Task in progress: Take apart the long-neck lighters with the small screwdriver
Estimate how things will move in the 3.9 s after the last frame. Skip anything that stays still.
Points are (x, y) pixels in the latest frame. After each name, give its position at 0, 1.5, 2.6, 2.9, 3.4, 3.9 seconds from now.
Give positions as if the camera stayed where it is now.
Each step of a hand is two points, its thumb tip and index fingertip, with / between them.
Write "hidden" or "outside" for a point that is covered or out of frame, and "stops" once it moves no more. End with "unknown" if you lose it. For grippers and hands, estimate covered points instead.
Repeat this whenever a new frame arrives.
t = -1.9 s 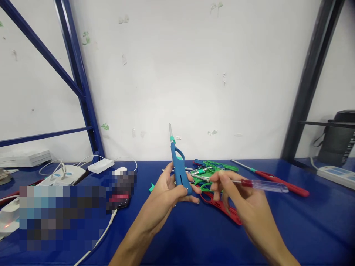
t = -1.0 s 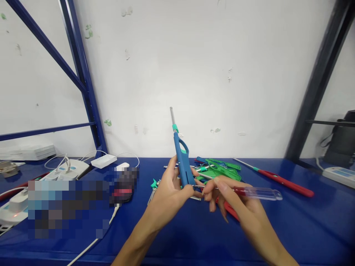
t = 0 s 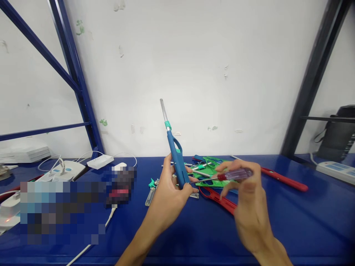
blue long-neck lighter: (176, 154) (162, 146) (166, 145) (158, 142) (155, 142) (157, 139)
small clear-handled screwdriver: (223, 177) (215, 170) (215, 174) (215, 174) (213, 175) (214, 178)
left hand: (195, 183)/(181, 154) (185, 172)/(170, 147) (182, 177)/(173, 150) (181, 170)/(171, 150) (183, 169)/(170, 151) (185, 171)/(174, 151)
right hand: (243, 174)/(226, 171) (227, 166)/(224, 159) (222, 175)/(216, 168) (223, 172)/(217, 169) (224, 176)/(216, 175) (223, 177)/(210, 178)

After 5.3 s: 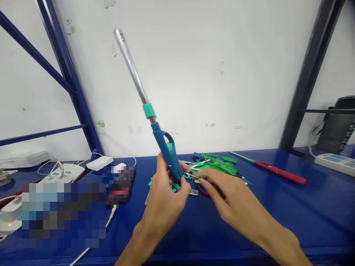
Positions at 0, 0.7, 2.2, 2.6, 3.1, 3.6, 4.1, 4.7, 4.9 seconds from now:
blue long-neck lighter: (161, 140) (175, 150) (194, 168) (187, 158) (164, 150) (159, 150) (160, 151) (191, 158) (214, 174)
small clear-handled screwdriver: (199, 179) (198, 179) (199, 197) (204, 189) (191, 185) (171, 174) (253, 169) (255, 179) (256, 185)
left hand: (185, 176)/(180, 155) (196, 189)/(190, 159) (190, 171)/(185, 160) (180, 164)/(179, 154) (163, 161)/(169, 157) (156, 158)/(164, 147) (160, 158)/(161, 146) (204, 187)/(191, 161) (231, 216)/(212, 176)
right hand: (203, 182)/(193, 180) (195, 181)/(196, 195) (202, 193)/(189, 190) (204, 183)/(195, 181) (197, 184)/(196, 187) (165, 177)/(169, 180) (244, 169)/(242, 168) (226, 161)/(213, 160) (210, 166)/(204, 158)

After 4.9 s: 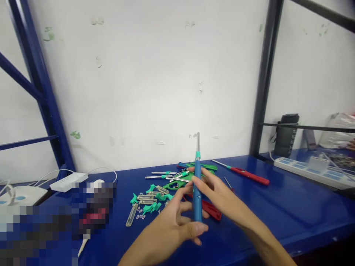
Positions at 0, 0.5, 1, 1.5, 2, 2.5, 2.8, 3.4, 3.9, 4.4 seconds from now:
blue long-neck lighter: (197, 183) (206, 197) (193, 200) (186, 200) (182, 199) (193, 189) (210, 173) (224, 170) (216, 177) (203, 190)
blue lighter casing half: hidden hidden hidden hidden hidden (188, 211) (174, 196) (193, 207) (220, 220) (220, 222)
green lighter trigger: hidden hidden hidden hidden hidden hidden (208, 164) (220, 165) (212, 171) (198, 184)
clear lighter gas canister: hidden hidden hidden hidden hidden hidden (211, 194) (225, 189) (220, 197) (207, 218)
left hand: (212, 224)/(196, 185) (178, 176)/(181, 177) (184, 184)/(186, 186) (179, 184)/(182, 180) (177, 187)/(181, 182) (178, 179)/(177, 177) (165, 172)/(163, 169) (184, 193)/(180, 191) (199, 213)/(202, 217) (200, 205)/(199, 205)
right hand: (193, 176)/(188, 168) (195, 179)/(182, 183) (183, 201)/(174, 187) (181, 209)/(174, 186) (178, 208)/(173, 189) (187, 189)/(182, 182) (206, 165)/(198, 163) (219, 159)/(210, 158) (212, 164)/(200, 163) (199, 179)/(187, 175)

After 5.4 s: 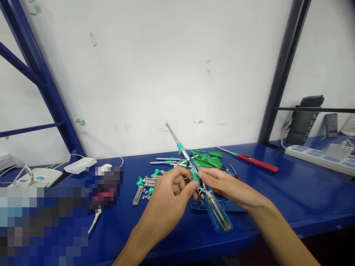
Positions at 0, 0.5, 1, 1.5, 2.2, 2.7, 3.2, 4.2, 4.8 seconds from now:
blue long-neck lighter: (202, 186) (204, 183) (199, 183) (199, 182) (199, 182) (199, 187) (198, 186) (198, 192) (198, 192)
green lighter trigger: (195, 176) (163, 180) hidden hidden hidden hidden hidden hidden hidden
clear lighter gas canister: (218, 213) (217, 206) (208, 207) (206, 207) (208, 211) (210, 215) (203, 214) (207, 221) (211, 223)
left hand: (198, 180)/(195, 185) (172, 177)/(170, 183) (190, 182)/(193, 185) (195, 187)/(197, 174) (196, 185)/(194, 181) (197, 188)/(190, 185) (195, 184)/(189, 183) (195, 181)/(188, 189) (191, 177)/(187, 185)
right hand: (197, 174)/(183, 176) (197, 168)/(186, 172) (194, 171)/(184, 171) (194, 171)/(184, 167) (194, 176)/(183, 168) (192, 176)/(181, 175) (193, 177)/(181, 175) (190, 184)/(179, 188) (191, 180)/(180, 183)

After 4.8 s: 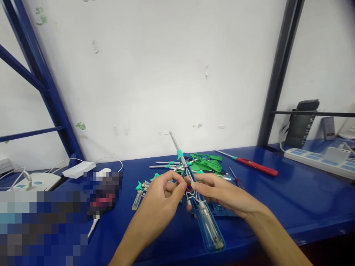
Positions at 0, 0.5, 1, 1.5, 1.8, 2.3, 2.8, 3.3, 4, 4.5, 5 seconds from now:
blue long-neck lighter: (197, 197) (198, 188) (199, 176) (201, 179) (216, 187) (213, 186) (252, 165) (242, 177) (244, 186) stops
clear lighter gas canister: (211, 229) (203, 212) (192, 202) (183, 192) (180, 188) (185, 187) (178, 180) (172, 177) (175, 179) (189, 190) (190, 193)
left hand: (191, 182)/(187, 190) (198, 191)/(198, 203) (192, 196)/(192, 202) (187, 188)/(183, 193) (187, 184)/(182, 190) (187, 188)/(188, 188) (183, 178)/(185, 172) (178, 173)/(178, 164) (184, 172)/(178, 176) (198, 186)/(199, 189) (200, 189)/(198, 182)
right hand: (190, 185)/(180, 188) (193, 173)/(182, 173) (193, 172)/(186, 167) (193, 170)/(189, 166) (196, 166)/(196, 172) (193, 166)/(196, 175) (237, 143)/(239, 151) (229, 165)/(235, 172) (232, 153)/(234, 161) (200, 170)/(208, 191) (193, 182)/(206, 199)

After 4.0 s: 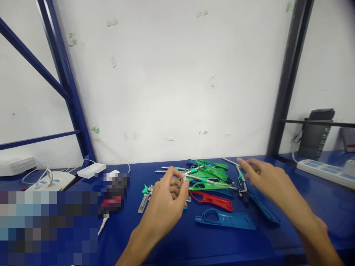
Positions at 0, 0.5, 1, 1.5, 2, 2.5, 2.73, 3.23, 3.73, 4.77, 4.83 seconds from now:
clear lighter gas canister: (181, 185) (194, 197) (195, 200) (190, 198) (166, 186) (156, 193) (157, 193) hidden hidden hidden hidden
left hand: (189, 178)/(183, 182) (202, 193)/(204, 197) (205, 197)/(202, 190) (198, 196)/(198, 199) (169, 183)/(172, 186) (146, 194)/(157, 187) (146, 195)/(159, 188) (162, 194)/(168, 199) (132, 236)/(129, 237) (184, 210)/(191, 215) (183, 210)/(189, 215)
right hand: (238, 162)/(240, 171) (205, 178)/(212, 199) (197, 188)/(210, 207) (197, 187)/(212, 204) (198, 178)/(211, 193) (183, 196)/(184, 202) (181, 200)/(179, 206) (182, 193)/(177, 195) (203, 179)/(206, 190) (254, 182)/(265, 187) (249, 185)/(262, 193)

